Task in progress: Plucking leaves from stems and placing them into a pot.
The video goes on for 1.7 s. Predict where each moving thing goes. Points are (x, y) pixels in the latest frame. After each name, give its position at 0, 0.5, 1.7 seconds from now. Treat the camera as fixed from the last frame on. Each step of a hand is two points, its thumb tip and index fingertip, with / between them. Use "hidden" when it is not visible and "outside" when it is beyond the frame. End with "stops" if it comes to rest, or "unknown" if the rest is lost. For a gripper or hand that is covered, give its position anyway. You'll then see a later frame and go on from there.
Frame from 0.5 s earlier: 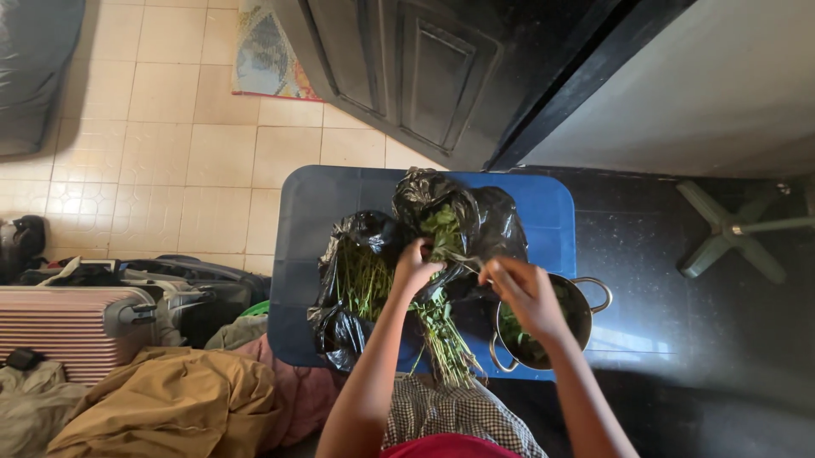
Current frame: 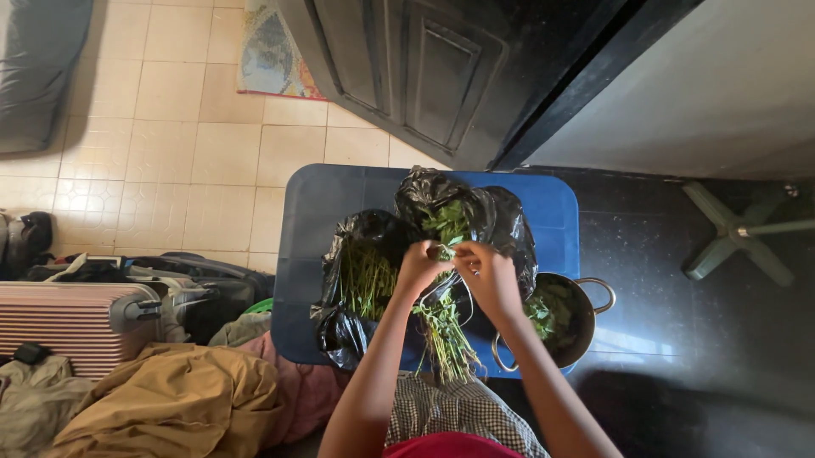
thin white string: (458, 282) (452, 258) hidden
right hand: (452, 265)/(450, 253) (461, 271)/(463, 260) (449, 278)/(451, 274)

